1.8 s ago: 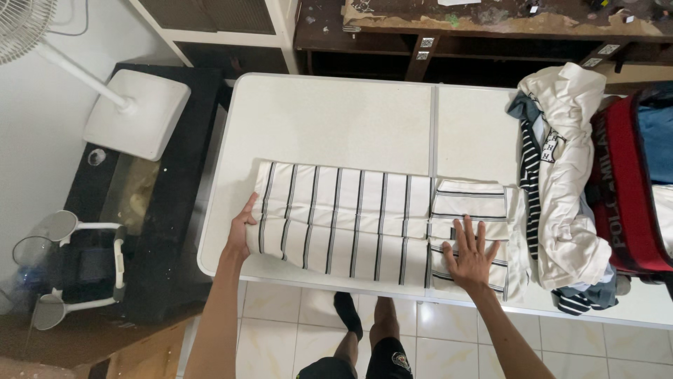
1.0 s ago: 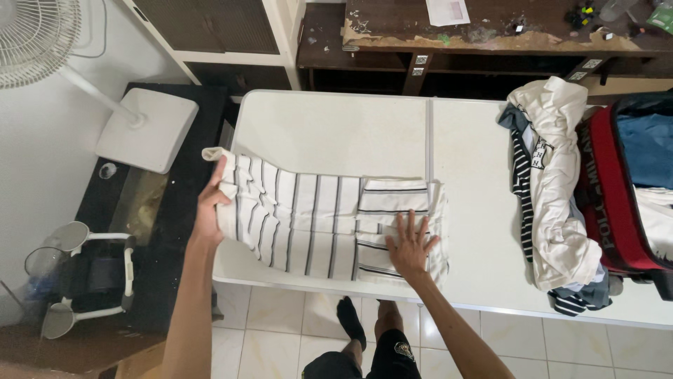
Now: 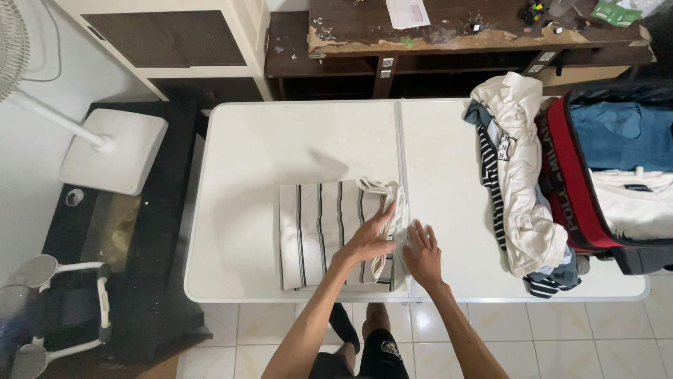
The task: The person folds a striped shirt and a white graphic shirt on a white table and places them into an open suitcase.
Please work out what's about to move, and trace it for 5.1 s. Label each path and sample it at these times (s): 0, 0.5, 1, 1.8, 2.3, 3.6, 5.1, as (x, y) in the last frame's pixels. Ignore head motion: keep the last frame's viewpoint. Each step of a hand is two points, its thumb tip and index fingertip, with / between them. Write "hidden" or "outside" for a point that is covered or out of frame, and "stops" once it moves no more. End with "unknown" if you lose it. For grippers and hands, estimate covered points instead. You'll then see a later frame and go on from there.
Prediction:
white shirt with dark stripes: (339, 234) (342, 234) (344, 233) (346, 235) (348, 233) (348, 233) (355, 228)
left hand: (387, 247)/(391, 202) (390, 259)/(384, 230) (291, 291)/(294, 280) (298, 280)/(298, 269) (328, 266)/(316, 244) (293, 219)/(277, 194) (333, 253)/(339, 223)
right hand: (406, 249)/(412, 227) (420, 250)/(413, 231) (404, 281)/(415, 275) (395, 270)/(392, 259) (358, 267)/(363, 239) (372, 189)/(386, 168) (416, 237)/(421, 217)

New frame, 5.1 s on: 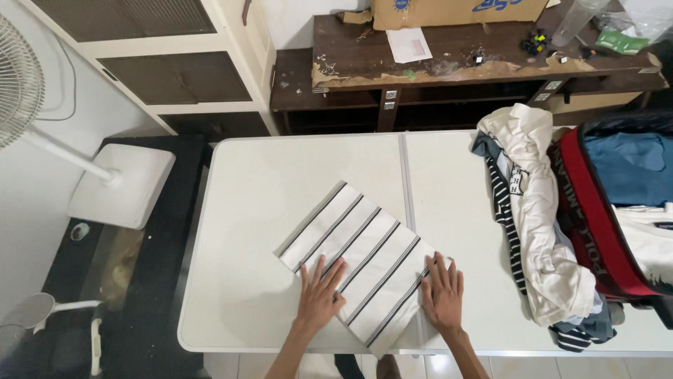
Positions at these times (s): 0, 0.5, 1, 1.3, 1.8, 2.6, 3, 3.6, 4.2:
white shirt with dark stripes: (361, 264) (354, 260) (355, 258) (357, 251) (357, 239) (356, 241) (356, 243) (357, 244) (358, 248)
left hand: (337, 296)/(342, 264) (315, 308)/(305, 290) (344, 332)/(328, 303) (350, 331)/(331, 293) (348, 311)/(329, 273) (340, 301)/(328, 275) (310, 312)/(311, 300) (307, 304)/(304, 301) (319, 305)/(307, 303)
right hand: (425, 280)/(430, 258) (394, 337)/(399, 309) (376, 310)/(382, 281) (378, 297)/(385, 268) (374, 282)/(383, 255) (376, 284)/(382, 257) (397, 295)/(401, 274) (410, 297)/(419, 287) (413, 289)/(420, 291)

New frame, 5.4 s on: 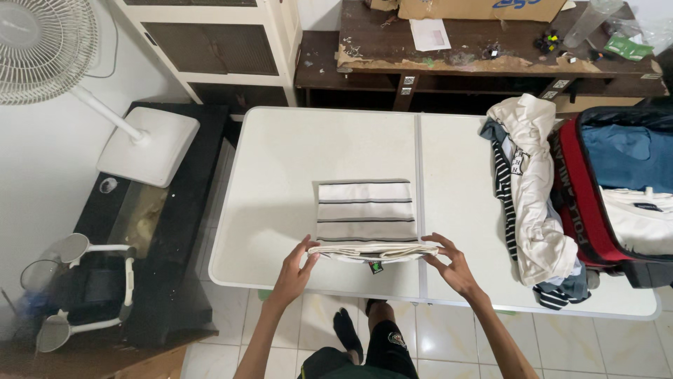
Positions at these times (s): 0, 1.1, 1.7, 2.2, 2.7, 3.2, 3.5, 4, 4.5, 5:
white shirt with dark stripes: (368, 223) (362, 214) (359, 210) (362, 213) (362, 213) (362, 213) (362, 213) (362, 213) (365, 240) (365, 251)
left hand: (316, 254)/(317, 247) (321, 224)/(321, 210) (337, 225)/(332, 207) (358, 232)/(345, 209) (353, 232)/(334, 205) (343, 226)/(329, 195) (341, 225)/(331, 195) (341, 225)/(336, 197) (336, 253)/(318, 234) (330, 273)/(312, 258)
right hand: (425, 257)/(421, 249) (406, 211)/(401, 194) (381, 216)/(386, 200) (364, 230)/(373, 207) (377, 231)/(385, 206) (378, 213)/(392, 190) (378, 212)/(391, 190) (378, 213)/(389, 190) (403, 241)/(414, 222) (407, 266)/(420, 244)

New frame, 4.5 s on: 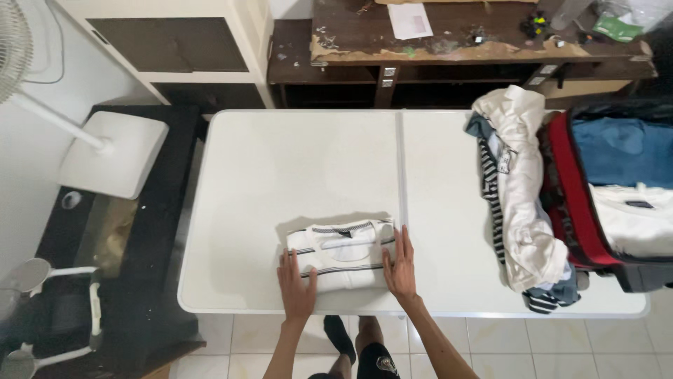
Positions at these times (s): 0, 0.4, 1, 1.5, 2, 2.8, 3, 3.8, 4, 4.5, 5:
white shirt with dark stripes: (342, 256) (344, 265) (370, 274) (428, 261) (469, 225) (656, 135) (646, 138) (626, 132) (633, 139) stops
white graphic shirt with NY logo: (522, 185) (522, 185) (522, 185) (522, 185) (522, 185) (522, 185) (522, 185) (522, 185) (522, 185) (522, 185) (522, 165)
left hand: (313, 270)/(293, 251) (308, 291)/(288, 275) (340, 280)/(322, 281) (384, 260)/(374, 254) (423, 219)/(406, 216) (616, 144)/(603, 125) (600, 155)/(598, 126) (602, 153)/(591, 131) (605, 151)/(593, 116) (605, 154)/(580, 116) (563, 181)/(559, 170)
right hand: (383, 252)/(394, 231) (389, 276)/(402, 253) (410, 274)/(417, 263) (462, 239)/(456, 240) (515, 203)/(504, 198) outside outside (647, 145)/(647, 127) (639, 144)/(644, 118) (622, 146)/(637, 118) (625, 148)/(640, 119)

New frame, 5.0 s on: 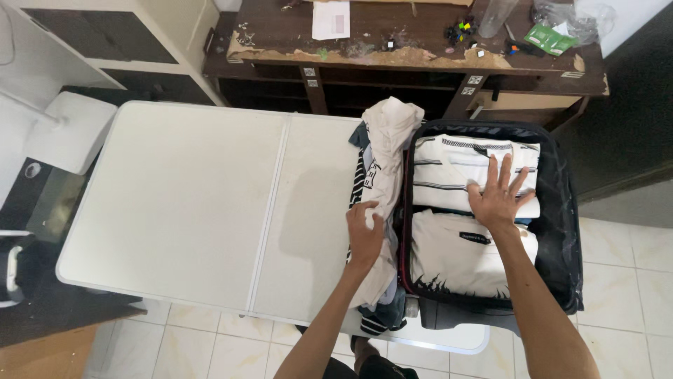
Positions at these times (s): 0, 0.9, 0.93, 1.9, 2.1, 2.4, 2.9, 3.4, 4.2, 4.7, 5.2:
white graphic shirt with NY logo: (381, 189) (372, 193) (372, 194) (303, 206) (287, 214) (275, 218) (266, 226) (244, 222) (214, 236) (215, 246) (218, 234)
left hand: (377, 215)/(376, 202) (323, 239)/(324, 242) (318, 238)/(319, 242) (209, 242)/(205, 236) (187, 251)/(182, 245) (224, 298)/(221, 274) (201, 294)/(200, 276) (223, 302)/(218, 272) (150, 291)/(149, 276) (143, 287)/(148, 277) (142, 285)/(146, 275)
right hand: (471, 187)/(493, 158) (356, 225)/(353, 213) (353, 225)/(351, 214) (281, 250)/(291, 243) (269, 261)/(279, 250) (258, 278)/(263, 259) (285, 282)/(279, 267) (245, 277)/(240, 257) (270, 267)/(278, 238) (267, 254)/(280, 262) (284, 179)/(289, 168)

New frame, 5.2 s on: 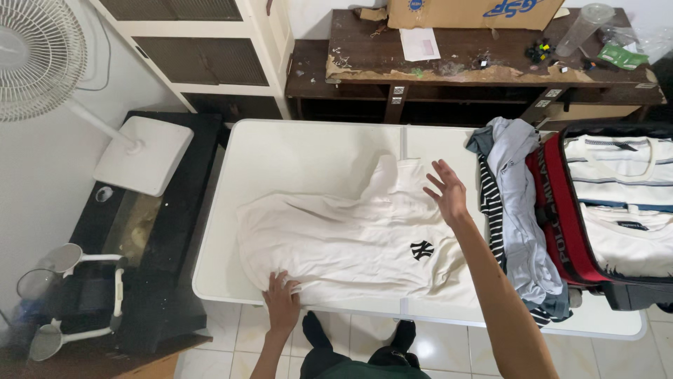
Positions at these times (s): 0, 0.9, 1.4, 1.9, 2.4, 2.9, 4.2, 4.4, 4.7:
white graphic shirt with NY logo: (352, 240) (354, 249) (354, 249) (356, 235) (342, 223) (344, 223) (361, 254) (356, 254) (352, 245)
left hand: (294, 294)/(296, 284) (285, 280)/(285, 264) (259, 230)/(244, 216) (256, 208)/(254, 188) (292, 260)/(282, 239) (260, 279)/(262, 261) (239, 224)/(244, 238) (260, 222)/(259, 221) (278, 228)/(262, 207)
right hand: (444, 176)/(438, 168) (441, 239)/(456, 237) (423, 204)/(423, 200) (440, 153)/(449, 133) (422, 233)/(426, 220) (436, 282)/(441, 254) (473, 210)/(453, 214) (452, 212)/(448, 205) (426, 234)/(425, 206)

